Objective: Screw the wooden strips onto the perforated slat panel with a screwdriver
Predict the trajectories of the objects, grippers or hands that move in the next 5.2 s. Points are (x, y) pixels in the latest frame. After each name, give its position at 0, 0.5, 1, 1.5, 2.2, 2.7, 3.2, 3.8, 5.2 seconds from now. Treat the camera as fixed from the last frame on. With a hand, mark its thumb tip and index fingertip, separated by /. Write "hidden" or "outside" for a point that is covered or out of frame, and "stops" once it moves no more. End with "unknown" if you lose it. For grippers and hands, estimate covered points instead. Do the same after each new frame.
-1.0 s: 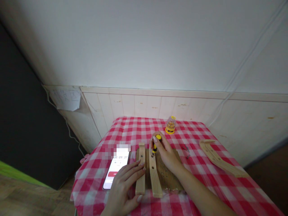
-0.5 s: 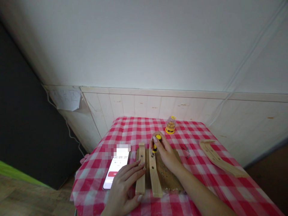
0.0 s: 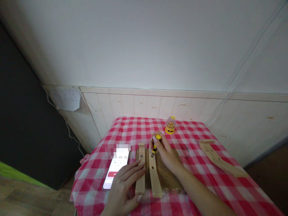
right hand: (153, 136)/(152, 142) (153, 136)/(153, 142) (153, 136)/(152, 142) (153, 136)/(153, 142) (153, 136)/(152, 141) (153, 136)/(152, 141) (153, 136)/(152, 141) (162, 133)/(150, 142) (153, 140)/(148, 141)

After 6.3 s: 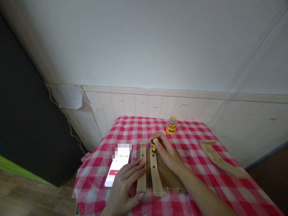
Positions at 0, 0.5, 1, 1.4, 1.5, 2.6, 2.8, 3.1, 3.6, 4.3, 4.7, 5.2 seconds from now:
right hand: (156, 139)/(152, 141) (159, 136)/(149, 141) (156, 138)/(149, 143) (155, 139)/(151, 141) (155, 139)/(152, 141) (156, 139)/(147, 145) (155, 141)/(148, 145) (155, 140)/(151, 143) (158, 135)/(151, 139) (155, 139)/(146, 142) (154, 140)/(150, 142) (157, 136)/(154, 140)

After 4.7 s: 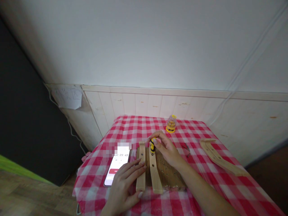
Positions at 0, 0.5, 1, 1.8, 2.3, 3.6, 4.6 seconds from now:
right hand: (153, 139)/(149, 141) (156, 135)/(153, 139) (159, 132)/(147, 139) (156, 135)/(149, 141) (155, 136)/(151, 141) (154, 137)/(151, 141) (153, 140)/(147, 143)

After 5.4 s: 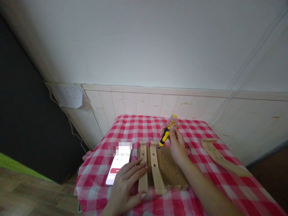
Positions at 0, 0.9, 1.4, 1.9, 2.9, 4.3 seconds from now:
yellow and black screwdriver: (164, 137) (181, 134) (215, 141) (250, 177) (221, 193) (186, 198)
curved wooden strip: (218, 160) (218, 160) (221, 162) (224, 164) (192, 164) (167, 167)
left hand: (147, 195)/(148, 168) (135, 192)/(138, 175) (168, 194)/(161, 177) (158, 187)/(156, 175) (157, 190)/(154, 168) (180, 214)/(169, 167)
right hand: (170, 126)/(162, 129) (177, 117)/(175, 118) (199, 130)/(195, 129) (231, 168)/(223, 160) (223, 174)/(200, 165) (189, 177)/(168, 173)

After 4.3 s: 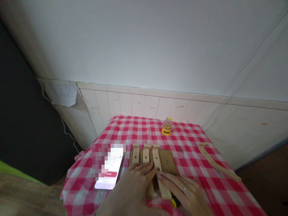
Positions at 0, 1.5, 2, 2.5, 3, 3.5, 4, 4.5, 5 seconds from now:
yellow and black screwdriver: (175, 203) (175, 200) (175, 198) (176, 198) (175, 197) stops
left hand: outside/(161, 171) (160, 189)/(164, 171) (161, 194)/(164, 170) (166, 214)/(162, 170) (168, 214)/(162, 170) outside/(164, 170) (144, 211)/(136, 187) (142, 212)/(148, 174) (144, 209)/(146, 171)
right hand: (179, 182)/(159, 177) (173, 187)/(158, 176) (172, 186)/(160, 177) (173, 184)/(161, 176) (177, 179)/(161, 175) stops

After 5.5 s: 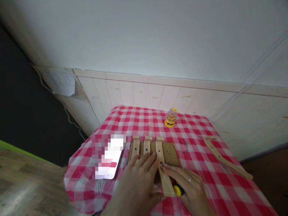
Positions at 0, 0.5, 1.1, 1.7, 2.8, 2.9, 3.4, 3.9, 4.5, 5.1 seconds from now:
left hand: (164, 192)/(161, 160) (152, 191)/(156, 160) (162, 196)/(161, 161) (162, 204)/(163, 164) (142, 197)/(147, 160) (143, 195)/(146, 160) (142, 195)/(147, 161) (154, 201)/(156, 164) (169, 202)/(164, 169) (172, 201)/(164, 168)
right hand: (176, 174)/(162, 169) (179, 173)/(162, 168) (180, 172)/(162, 166) (179, 173)/(162, 170) (180, 174)/(161, 164) (179, 174)/(162, 167) (178, 172)/(160, 166) (178, 174)/(161, 167) (182, 176)/(162, 169) (181, 176)/(162, 169)

